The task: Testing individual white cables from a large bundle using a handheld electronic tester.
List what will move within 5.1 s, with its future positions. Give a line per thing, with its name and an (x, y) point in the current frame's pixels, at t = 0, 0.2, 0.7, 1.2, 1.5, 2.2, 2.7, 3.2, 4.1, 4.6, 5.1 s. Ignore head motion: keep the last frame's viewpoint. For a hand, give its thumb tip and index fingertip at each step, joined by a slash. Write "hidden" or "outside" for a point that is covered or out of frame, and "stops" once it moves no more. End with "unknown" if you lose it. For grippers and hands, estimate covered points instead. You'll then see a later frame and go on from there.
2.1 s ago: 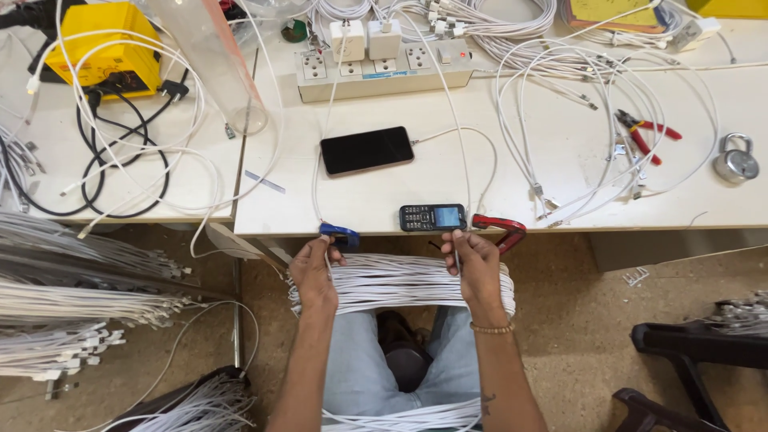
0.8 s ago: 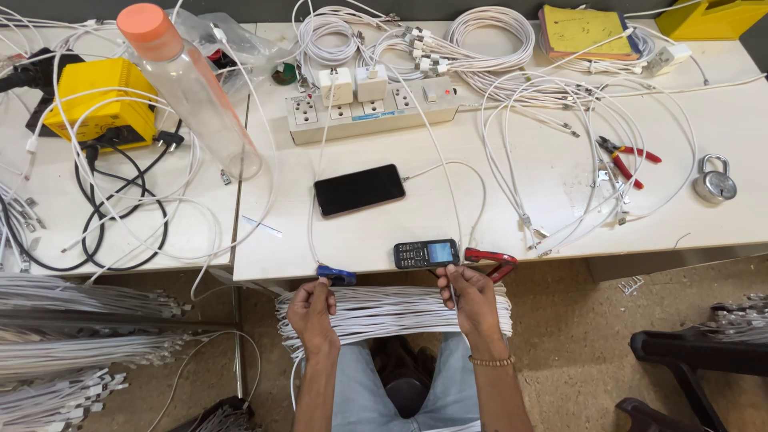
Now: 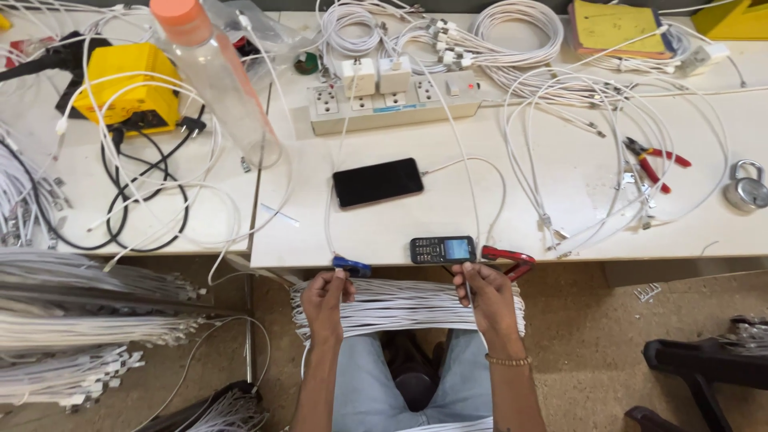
white USB cable: (304, 360) (302, 366) (396, 431) (393, 430) (393, 430) outside (318, 388) outside hidden hidden hidden
white USB cable: hidden hidden hidden hidden hidden hidden hidden hidden (405, 342) (394, 347) (359, 409)
left hand: (338, 272)/(345, 277) (339, 273)/(347, 280) (336, 279)/(346, 278) (337, 279)/(344, 280) (335, 279)/(344, 280) (332, 278)/(341, 284) (403, 355)/(405, 361) (369, 342)/(378, 339) (399, 341)/(405, 346) (201, 348)/(202, 372) (138, 356)/(144, 350)
right hand: (467, 265)/(457, 270) (468, 264)/(457, 270) (470, 268)/(458, 269) (470, 265)/(461, 270) (470, 267)/(459, 269) (452, 283)/(446, 284) (420, 351)/(422, 354) (660, 177)/(664, 156) (429, 333)/(421, 341) (561, 316)/(554, 315) (610, 325)/(608, 321)

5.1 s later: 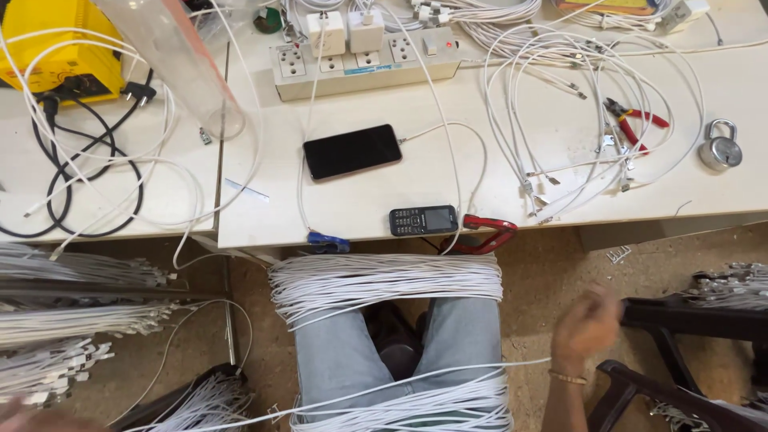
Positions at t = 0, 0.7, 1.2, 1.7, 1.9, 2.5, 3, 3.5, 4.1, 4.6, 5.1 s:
white USB cable: (348, 395) (288, 402) (286, 406) (281, 394) (283, 385) (376, 414) (376, 415) (366, 414) hidden hidden hidden
left hand: (102, 362)/(108, 355) (332, 301)/(344, 294) (331, 303)/(341, 292) (325, 274)/(337, 270) (319, 259)/(331, 255) (319, 252)/(327, 254) (319, 253)/(330, 256) (316, 256)/(327, 258) (271, 366)/(237, 359) (373, 336)/(375, 328) (382, 321)/(398, 327)
right hand: (591, 290)/(588, 286) (447, 249)/(442, 244) (451, 241)/(437, 242) (450, 237)/(437, 241) (451, 236)/(439, 241) (451, 237)/(440, 243) (450, 238)/(437, 244) (448, 247)/(438, 257) (498, 316)/(491, 309) (431, 299)/(425, 302) (438, 314)/(428, 323)

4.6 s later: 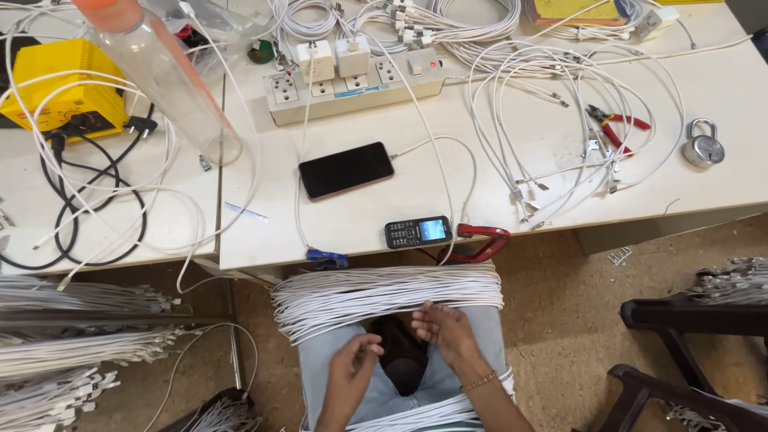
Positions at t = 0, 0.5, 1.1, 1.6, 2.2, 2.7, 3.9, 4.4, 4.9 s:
white USB cable: hidden (401, 324) (383, 364) (386, 424) (295, 395) (296, 400) (377, 428) outside (381, 421)
left hand: (373, 344)/(375, 336) (381, 328)/(397, 334) (164, 394)/(165, 419) unknown
right hand: (429, 305)/(424, 309) (436, 319)/(427, 329) (582, 312)/(579, 309) (576, 285)/(573, 282) (446, 251)/(436, 252) (447, 248)/(438, 248) stops

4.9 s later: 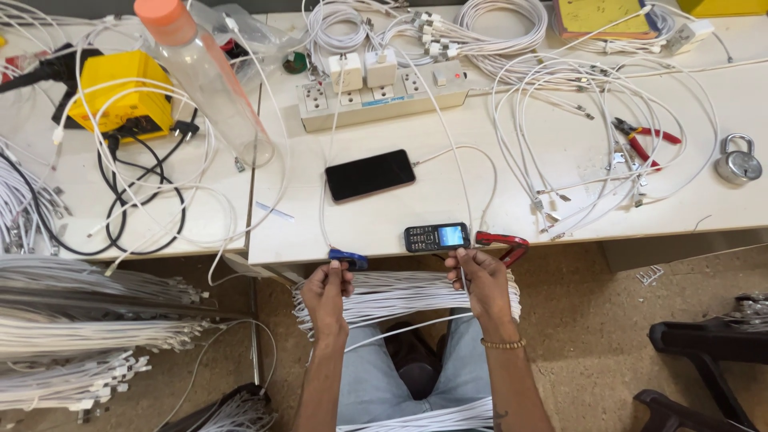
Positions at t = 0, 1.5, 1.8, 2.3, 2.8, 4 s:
white USB cable: (404, 329) (404, 329) (394, 331) (389, 341) (398, 385) (397, 394)
left hand: (336, 263)/(346, 268) (282, 391)/(254, 390) (380, 359)/(386, 349) (191, 351)/(201, 356) (206, 403)/(206, 390) (402, 294)/(406, 286)
right hand: (462, 251)/(452, 255) (518, 327)/(506, 323) (443, 315)/(435, 322) (558, 311)/(550, 307) (604, 300)/(608, 295) (431, 286)/(425, 298)

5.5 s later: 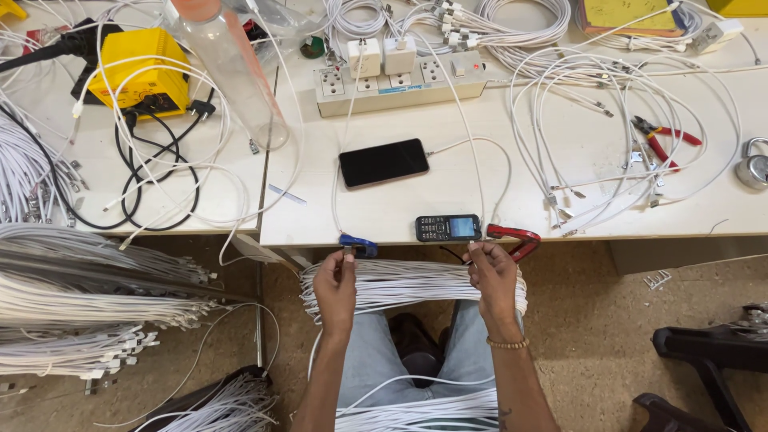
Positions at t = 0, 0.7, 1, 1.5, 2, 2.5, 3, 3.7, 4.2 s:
left hand: (352, 256)/(355, 253) (346, 253)/(364, 265) (344, 249)/(358, 263) (346, 249)/(360, 260) (347, 251)/(357, 261) (344, 255)/(359, 260) (346, 255)/(360, 260) (290, 377)/(261, 368) (381, 328)/(387, 325)
right hand: (474, 244)/(472, 249) (473, 245)/(471, 249) (472, 245)/(470, 250) (472, 245)/(470, 250) (472, 246)/(470, 251) (472, 246)/(470, 250) (472, 247)/(470, 251) (531, 317)/(529, 316) (430, 309)/(429, 316)

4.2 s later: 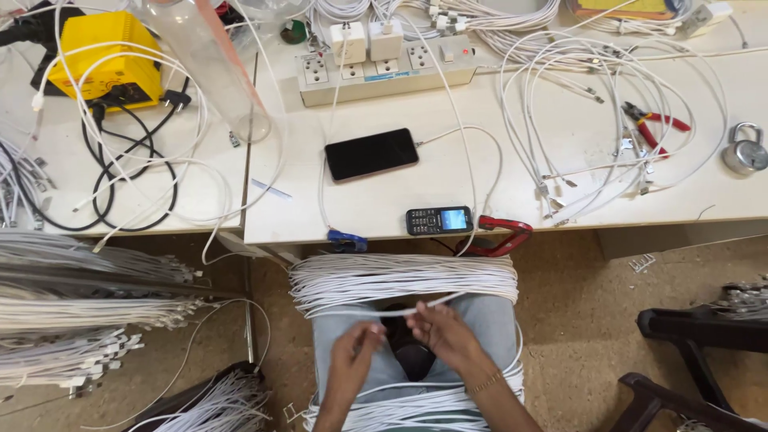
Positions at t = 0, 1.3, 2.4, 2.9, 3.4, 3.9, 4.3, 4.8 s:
white USB cable: (394, 313) (284, 398) (368, 410) (382, 406) (398, 407) (403, 412) stops
left hand: (374, 329)/(380, 325) (320, 314)/(325, 306) (333, 312)/(344, 308) (340, 308)/(349, 309) (344, 266)/(354, 263) (340, 256)/(349, 253) stops
right hand: (423, 307)/(422, 314) (473, 265)/(467, 257) (465, 244)/(459, 247) stops

